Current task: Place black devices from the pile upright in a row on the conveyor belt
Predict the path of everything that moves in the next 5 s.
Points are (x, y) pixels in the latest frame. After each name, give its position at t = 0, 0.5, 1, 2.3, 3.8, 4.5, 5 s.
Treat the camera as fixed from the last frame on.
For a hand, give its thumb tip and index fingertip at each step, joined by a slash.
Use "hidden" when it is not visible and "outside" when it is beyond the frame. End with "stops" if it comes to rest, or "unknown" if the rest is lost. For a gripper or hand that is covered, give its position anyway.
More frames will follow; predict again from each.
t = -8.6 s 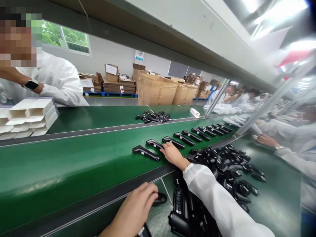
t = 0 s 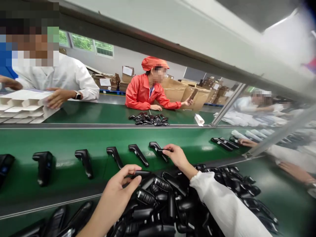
black plastic cover: (141, 174) (138, 177) (148, 182) (192, 167) hidden hidden hidden
black plastic cover: hidden hidden hidden hidden (176, 174) (176, 156) (179, 153)
left hand: (142, 174)/(141, 170) (138, 177)/(134, 172) (148, 180)/(149, 178) (188, 170)/(186, 172) (182, 175)/(183, 167) (180, 156)/(174, 158) (167, 174)/(172, 177)
right hand: (163, 151)/(163, 151) (170, 155)/(169, 153) (187, 161)/(181, 153) (190, 172)/(187, 165) (187, 157)/(183, 155) (180, 159)/(175, 152) (181, 155)/(178, 151)

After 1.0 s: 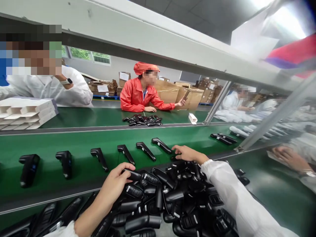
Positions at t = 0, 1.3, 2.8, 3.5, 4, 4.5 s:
black plastic cover: (132, 175) (174, 160) hidden hidden hidden hidden
black plastic cover: hidden hidden (162, 168) (162, 152) (170, 150) hidden
black plastic cover: hidden hidden hidden hidden (159, 173) (162, 154)
left hand: (132, 173)/(134, 171) (170, 162)/(169, 165) (168, 169)/(169, 162) (166, 151)/(162, 154) (155, 169)/(160, 173) (161, 157)/(161, 155)
right hand: (177, 157)/(172, 151) (171, 164)/(170, 158) (175, 153)/(172, 152) (166, 155)/(162, 149) (172, 152)/(169, 149) (165, 153)/(162, 145)

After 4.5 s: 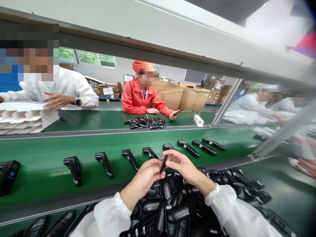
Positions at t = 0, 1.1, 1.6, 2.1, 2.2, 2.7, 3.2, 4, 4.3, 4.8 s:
black plastic cover: hidden (163, 175) (163, 168) (155, 169) (152, 168) (156, 161) (168, 155) hidden hidden hidden
black plastic cover: hidden hidden hidden hidden hidden hidden (170, 184) (158, 160) (156, 157) (173, 156)
left hand: (162, 166)/(163, 164) (165, 171)/(157, 177) (164, 159)/(162, 168) (167, 170)/(162, 165) (162, 168)/(158, 164) (158, 161)/(154, 160) (171, 185)/(173, 175) (154, 160)/(154, 164) (154, 161)/(155, 162) (147, 190)/(152, 186)
right hand: (167, 162)/(164, 152) (189, 153)/(189, 142) (189, 147)/(190, 137) (175, 155)/(171, 151) (175, 157)/(169, 152) (172, 152)/(171, 143) (167, 158)/(163, 154) (158, 165)/(154, 159) (157, 163)/(156, 158) (173, 160)/(168, 152)

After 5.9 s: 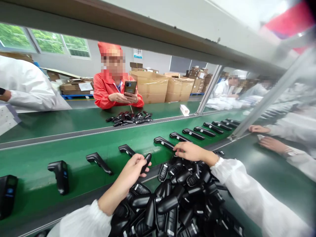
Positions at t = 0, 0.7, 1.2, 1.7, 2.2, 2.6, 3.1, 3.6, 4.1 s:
black plastic cover: (146, 163) (172, 166) (221, 152) (169, 146) hidden hidden hidden hidden hidden
black plastic cover: hidden hidden (196, 161) (152, 162) (150, 165) (157, 158) hidden hidden hidden
left hand: (146, 159)/(147, 163) (172, 165)/(176, 162) (195, 166)/(200, 164) (154, 166)/(157, 158) (152, 168)/(153, 161) (159, 164)/(156, 160) (155, 180)/(159, 181) (142, 172)/(143, 167) (125, 189)/(131, 191)
right hand: (176, 150)/(173, 148) (175, 172)/(175, 169) (221, 152)/(219, 142) (167, 149)/(169, 146) (166, 147)/(167, 142) (162, 157)/(158, 154) (157, 150)/(155, 144) (149, 157)/(148, 152) (149, 155)/(148, 149)

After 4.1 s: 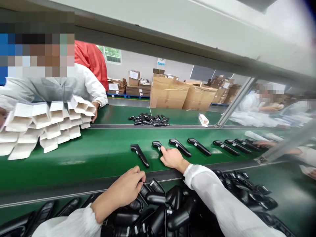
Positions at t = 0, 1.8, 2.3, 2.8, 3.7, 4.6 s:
stack of white and purple cartons: (47, 125) (47, 125) (47, 125) (69, 146) (76, 146) (89, 152)
right hand: (163, 156)/(163, 151) (168, 156)/(167, 147) (140, 171)/(139, 164) (83, 171)/(105, 158) (90, 172)/(116, 148) (113, 170)/(128, 149)

